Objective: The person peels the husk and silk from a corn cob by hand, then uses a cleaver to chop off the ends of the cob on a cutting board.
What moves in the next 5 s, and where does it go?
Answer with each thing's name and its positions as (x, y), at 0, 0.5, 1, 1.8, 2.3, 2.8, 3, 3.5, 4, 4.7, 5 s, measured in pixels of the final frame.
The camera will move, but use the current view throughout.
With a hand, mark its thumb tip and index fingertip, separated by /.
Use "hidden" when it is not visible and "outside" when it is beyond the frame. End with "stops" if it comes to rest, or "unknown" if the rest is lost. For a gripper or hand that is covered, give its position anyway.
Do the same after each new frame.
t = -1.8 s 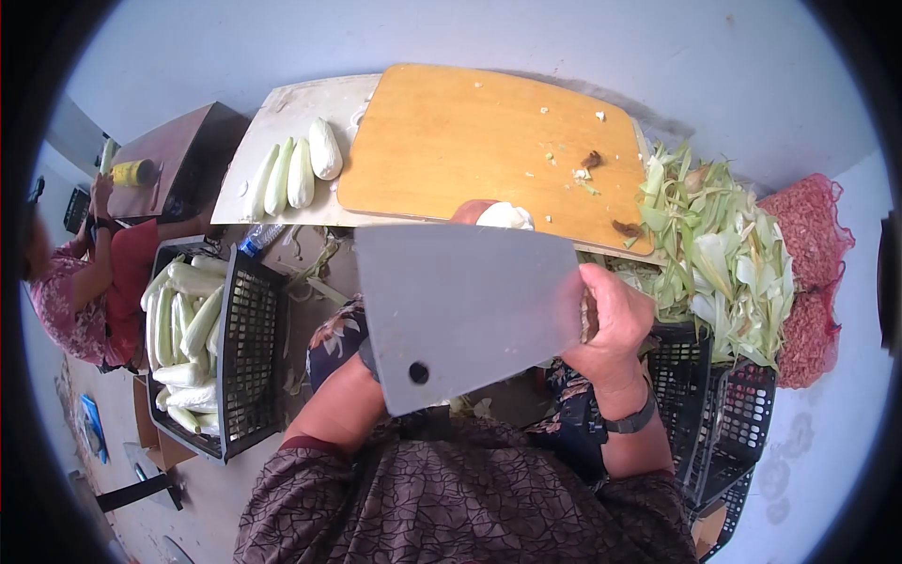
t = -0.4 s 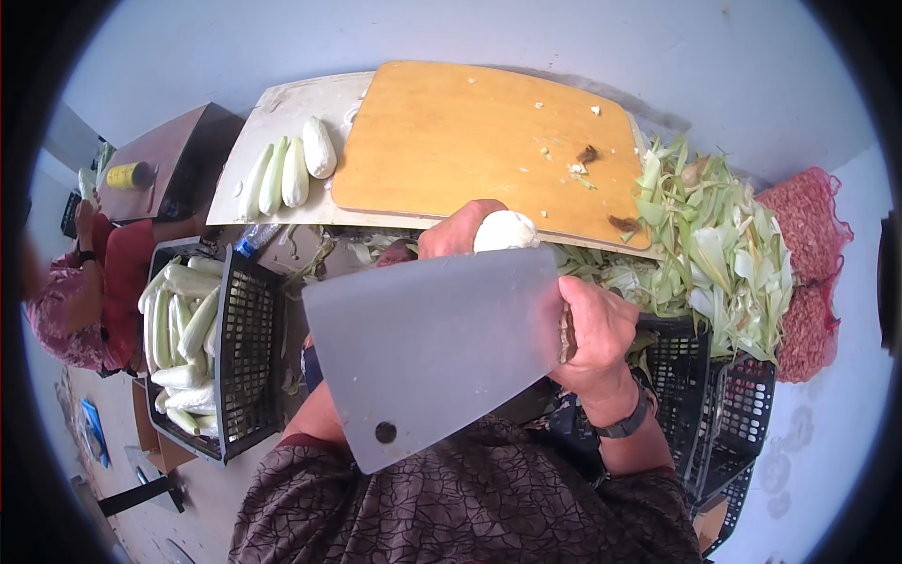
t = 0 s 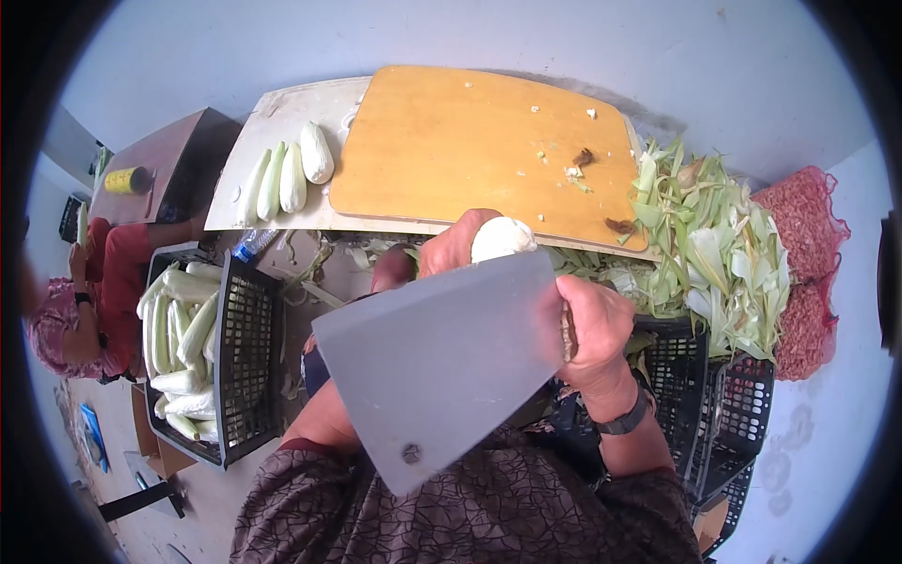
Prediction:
steel cleaver: (444, 360) (435, 345) (436, 355) (467, 273) (471, 310) (667, 162) (600, 171) (439, 325) (430, 352) (434, 357) (432, 362)
pale corn cob in husk: (503, 241) (502, 236) (506, 242) (500, 210) (488, 230) (497, 228) (501, 235) (497, 228) (499, 238) stops
left hand: (528, 258)/(507, 228) (531, 253)/(504, 218) (531, 252)/(506, 228) (489, 265)/(485, 214) (490, 280)/(493, 232) (519, 272)/(507, 211) (520, 270)/(509, 207) (519, 254)/(504, 231) (506, 247)/(490, 228) (485, 234)/(475, 231) (475, 238)/(468, 240)
right hand: (533, 312)/(561, 280) (532, 314)/(562, 279) (544, 311)/(563, 285) (549, 278)/(569, 278) (557, 278)/(570, 277) (632, 227)/(629, 241) (603, 244)/(614, 246) (538, 311)/(567, 278) (529, 323)/(561, 291) (528, 327)/(561, 294) (528, 329)/(560, 299)

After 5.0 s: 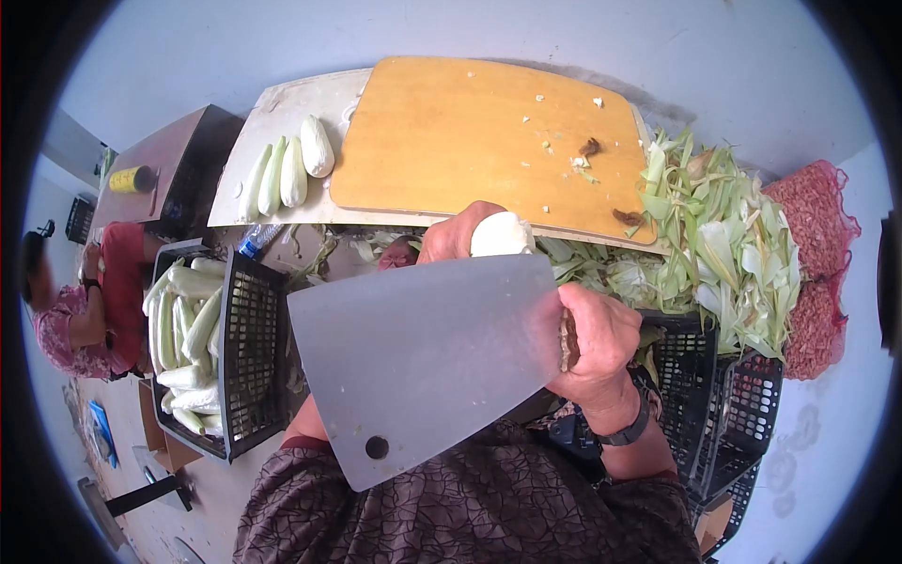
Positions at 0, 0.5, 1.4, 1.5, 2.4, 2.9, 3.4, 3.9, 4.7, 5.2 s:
steel cleaver: (426, 361) (430, 363) (684, 156) (675, 150) (582, 172) (575, 170) stops
pale corn cob in husk: (502, 237) (504, 239) (509, 267) (501, 247) (449, 189) (448, 174) (483, 176) (534, 216) (576, 261) (543, 231)
left hand: (476, 231)/(470, 233) (496, 234)/(492, 229) (519, 307)/(516, 257) (522, 290)/(511, 238) (407, 164)/(405, 155) (389, 160)/(397, 153) (433, 183)/(436, 136) (446, 192)/(493, 185) (536, 335)/(550, 278) (522, 294)/(512, 238)
right hand: (526, 327)/(561, 297) (526, 327)/(563, 295) (644, 224)/(644, 239) (633, 225)/(631, 238) (593, 226)/(613, 237) (563, 219)/(583, 200) (572, 200)/(545, 186) (607, 211)/(600, 194) (621, 270)/(607, 243) (566, 249)/(556, 243)

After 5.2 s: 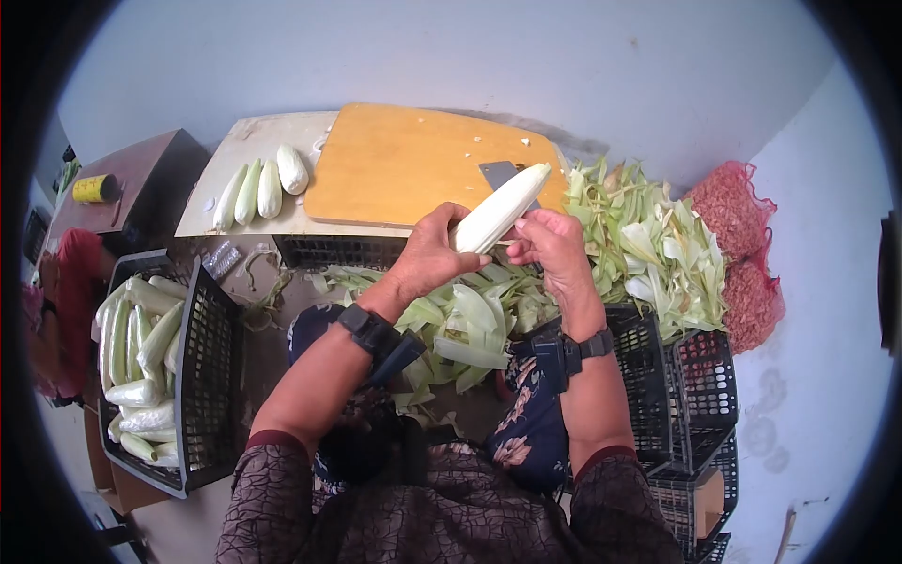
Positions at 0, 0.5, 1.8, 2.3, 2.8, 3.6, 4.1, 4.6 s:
pale corn cob in husk: (499, 210) (487, 215) (510, 227) (520, 253) (503, 265) (472, 237) (449, 215) (442, 212)
left hand: (487, 261)/(473, 222) (471, 258)/(449, 220) (486, 213)/(522, 232) (514, 236)/(525, 254) (498, 241)/(511, 267) (459, 214)/(497, 242) (444, 206)/(460, 215) (459, 215)/(461, 221)
right hand: (519, 219)/(509, 221) (506, 226)/(498, 234) (562, 189)/(538, 191) (561, 218)/(550, 228) (565, 220)/(553, 224) (525, 224)/(518, 232) (488, 225)/(482, 232) (460, 260)/(464, 255)

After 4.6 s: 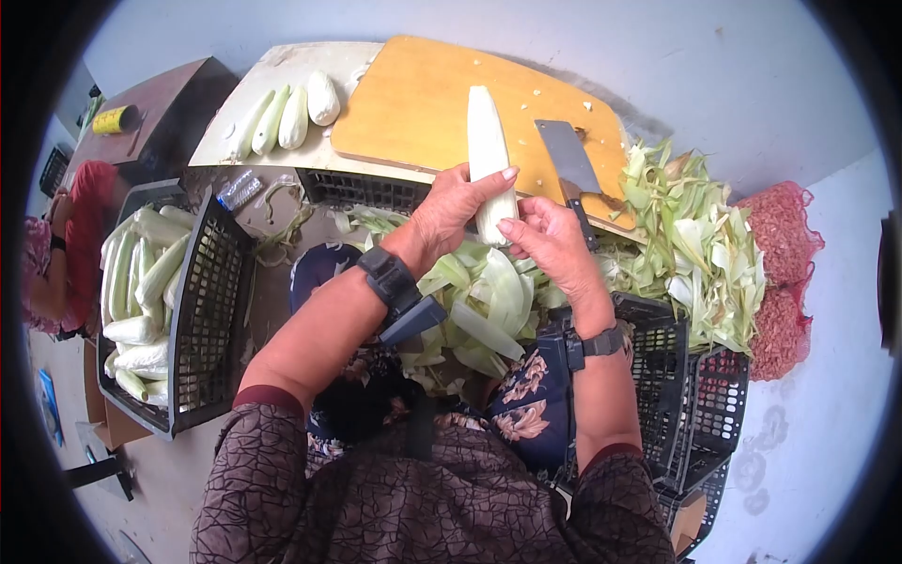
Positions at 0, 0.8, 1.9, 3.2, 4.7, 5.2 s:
pale corn cob in husk: (490, 165) (507, 202) (519, 220) (508, 231) (528, 239) (528, 239)
left hand: (511, 172)/(510, 179) (524, 240)/(517, 210) (524, 260)/(498, 227) (516, 236)/(513, 225) (518, 272)/(502, 239) (521, 268)/(514, 233)
right hand: (503, 225)/(507, 219) (537, 219)/(532, 216) (544, 232)/(539, 234) (526, 232)/(525, 240) (567, 215)/(562, 215) (579, 216)/(569, 218)

